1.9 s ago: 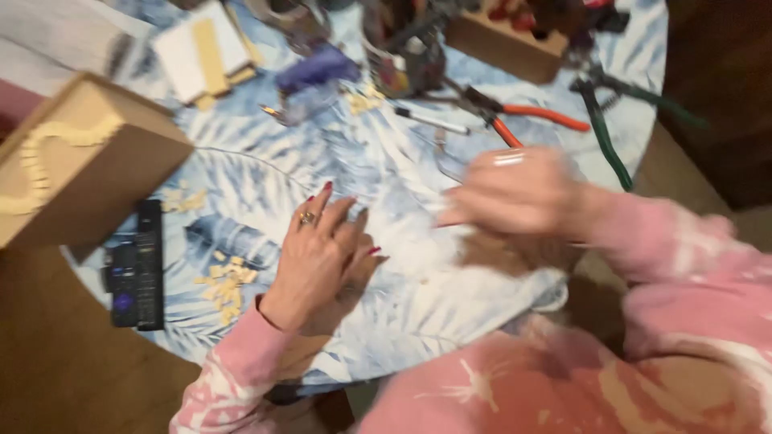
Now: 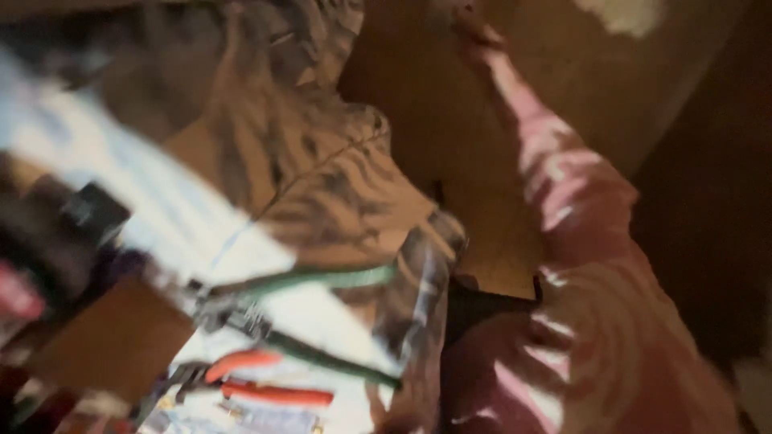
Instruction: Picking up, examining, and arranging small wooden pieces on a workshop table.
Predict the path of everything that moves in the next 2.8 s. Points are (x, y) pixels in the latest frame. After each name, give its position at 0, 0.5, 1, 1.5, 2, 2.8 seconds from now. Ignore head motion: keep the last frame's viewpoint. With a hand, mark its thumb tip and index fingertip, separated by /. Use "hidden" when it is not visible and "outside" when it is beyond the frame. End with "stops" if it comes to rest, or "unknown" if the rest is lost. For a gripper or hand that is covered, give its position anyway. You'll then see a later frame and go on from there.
grey cleaning rag: hidden hidden (590, 275) (320, 258) (232, 181) (249, 109)
translucent pale blue glass cutter: (275, 420) (275, 420) (275, 420) (275, 420) (275, 420) (454, 123)
right hand: (486, 65)/(476, 37) (645, 219)/(640, 171) unknown

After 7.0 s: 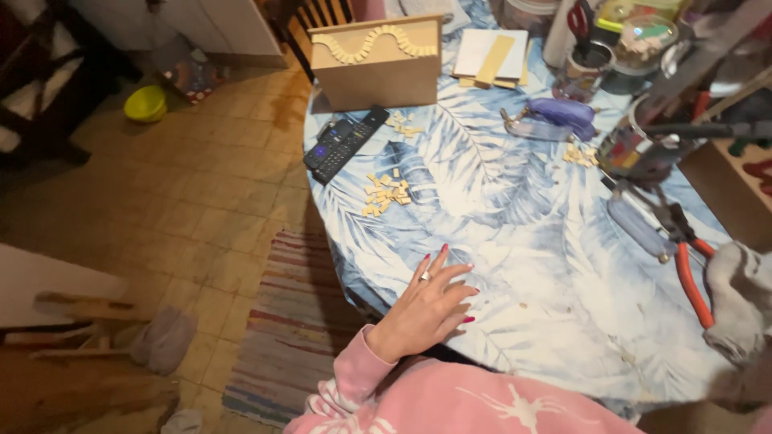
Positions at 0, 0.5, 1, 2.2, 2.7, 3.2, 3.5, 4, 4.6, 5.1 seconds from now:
worn sandpaper sheet with yellow streaks: hidden hidden hidden (524, 258) (539, 260) (519, 246) stops
small yellow wooden piece: hidden hidden hidden hidden hidden hidden hidden hidden (386, 230) (442, 252)
left hand: (466, 316)/(473, 294) (468, 332)/(477, 308) (439, 335)/(443, 306) (466, 330)/(466, 300) (448, 316)/(447, 287) (459, 249)/(442, 208) (495, 304)/(489, 266) (410, 276)/(403, 255) (381, 239)/(383, 224) (489, 290)/(492, 273)

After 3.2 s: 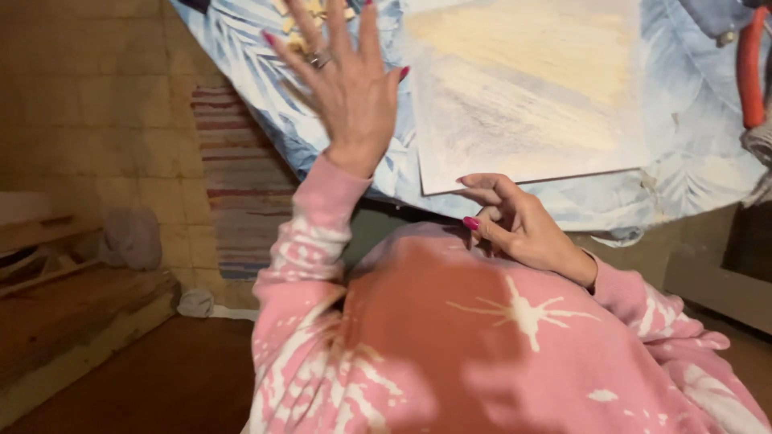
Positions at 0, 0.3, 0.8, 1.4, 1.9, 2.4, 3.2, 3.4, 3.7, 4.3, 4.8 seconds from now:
small yellow wooden piece: hidden hidden hidden (288, 58) (379, 80) (483, 106) (475, 115) (473, 118) (482, 118) (478, 117) (479, 111)
left hand: (405, 67)/outside (460, 148)/(448, 95) (339, 129)/(318, 102) (287, 75)/(280, 50) (449, 139)/(452, 114) (479, 148)/(484, 104) (479, 106)/(472, 113) (472, 102)/(471, 111) (469, 106)/(477, 116) (471, 107)/(473, 114) (468, 100)/(471, 112)
right hand: (478, 220)/(465, 185) (460, 212)/(450, 161) (460, 206)/(449, 158) (454, 209)/(446, 142) (474, 125)/(455, 122) (487, 115)/(475, 104) (480, 130)/(476, 120) (478, 138)/(468, 120) (483, 128)/(471, 126) (482, 130)/(472, 115) (483, 129)/(468, 116)

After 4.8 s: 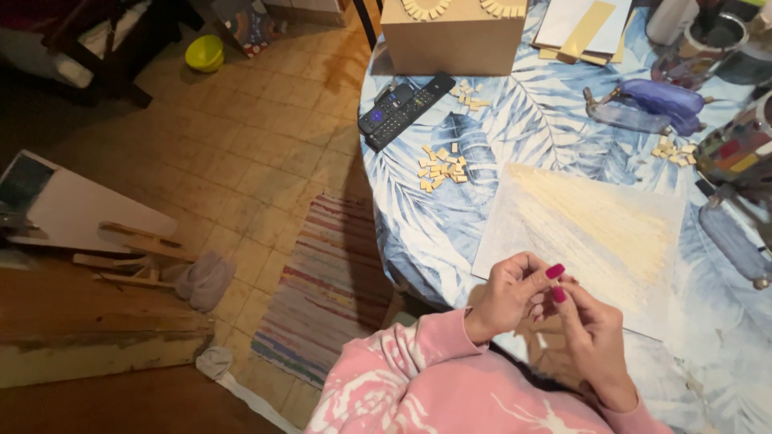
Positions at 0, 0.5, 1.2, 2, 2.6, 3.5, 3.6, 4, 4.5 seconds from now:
small yellow wooden piece: (556, 283) (568, 280) (559, 297) (578, 315) hidden hidden hidden (583, 336) (576, 331)
left hand: (550, 273)/(550, 283) (557, 297)/(567, 257) (552, 309)/(566, 280) (542, 391)/(553, 324) (523, 377)/(551, 328) (516, 378)/(546, 325) (519, 377)/(547, 326) (522, 379)/(548, 326) (520, 371)/(545, 328)
right hand: (558, 297)/(547, 285) (577, 290)/(551, 281) (584, 302)/(556, 303) (584, 324)/(591, 317) (529, 279)/(537, 278) (583, 325)/(593, 325) (618, 353)/(625, 351) (589, 336)/(595, 355) (585, 326)/(594, 329)

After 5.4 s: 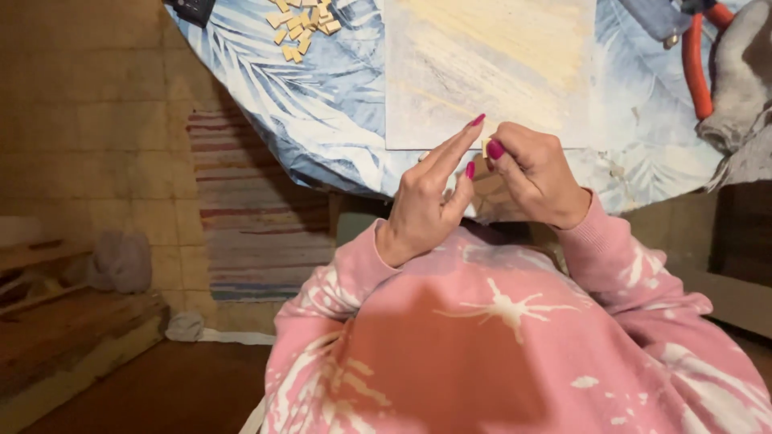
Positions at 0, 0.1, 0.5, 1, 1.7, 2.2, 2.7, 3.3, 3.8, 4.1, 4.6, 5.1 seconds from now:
worn sandpaper sheet with yellow streaks: (489, 58) (489, 58) (489, 58) (489, 58) (496, 72) (498, 45) (494, 43) (491, 76) stops
small yellow wooden piece: (485, 147) (485, 146) (484, 152) (560, 167) (514, 146) (482, 132) (480, 128) (473, 180) (468, 187) (469, 183) (490, 167) (511, 151)
left hand: (466, 175)/(474, 123) (465, 173)/(481, 125) (466, 175)/(473, 142) (418, 173)/(407, 134) (408, 122)/(411, 114) (407, 166)/(379, 131) (518, 227)/(527, 201) (460, 200)/(457, 154) (460, 191)/(465, 168) (460, 189)/(463, 169) (482, 213)/(470, 154) (475, 229)/(475, 163)
right hand: (491, 153)/(497, 160) (488, 152)/(493, 156) (497, 138)/(501, 146) (570, 154)/(561, 172) (469, 172)/(479, 160) (502, 117)/(509, 114) (498, 115)/(507, 113) (483, 167)/(481, 162) (479, 170)/(482, 167) (482, 175)/(472, 183) (510, 153)/(503, 159) (516, 144)/(520, 160)

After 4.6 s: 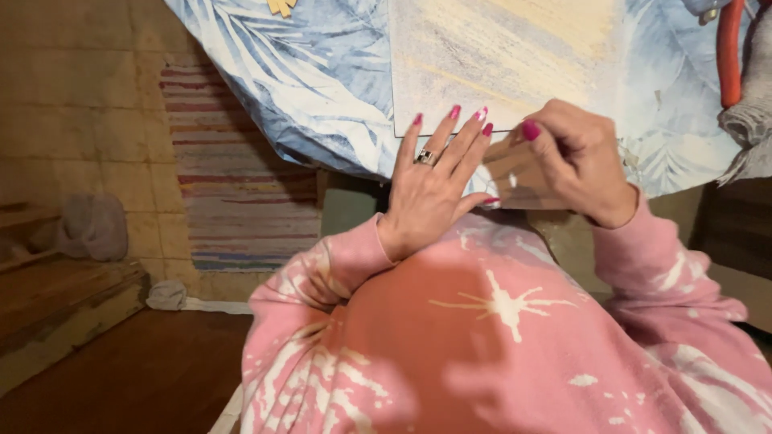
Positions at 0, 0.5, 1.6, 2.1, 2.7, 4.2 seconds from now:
small yellow wooden piece: (504, 145) (528, 129) hidden hidden (544, 147) hidden
left hand: (489, 195)/(483, 130) (480, 211)/(486, 140) (485, 227)/(499, 148) (486, 225)/(497, 147) (486, 221)/(499, 147) (511, 194)/(505, 118)
right hand: (527, 131)/(518, 137) (534, 121)/(536, 139) (449, 83)/(461, 80) (446, 80)/(454, 76) (558, 148)/(563, 153) (546, 150)/(546, 149)

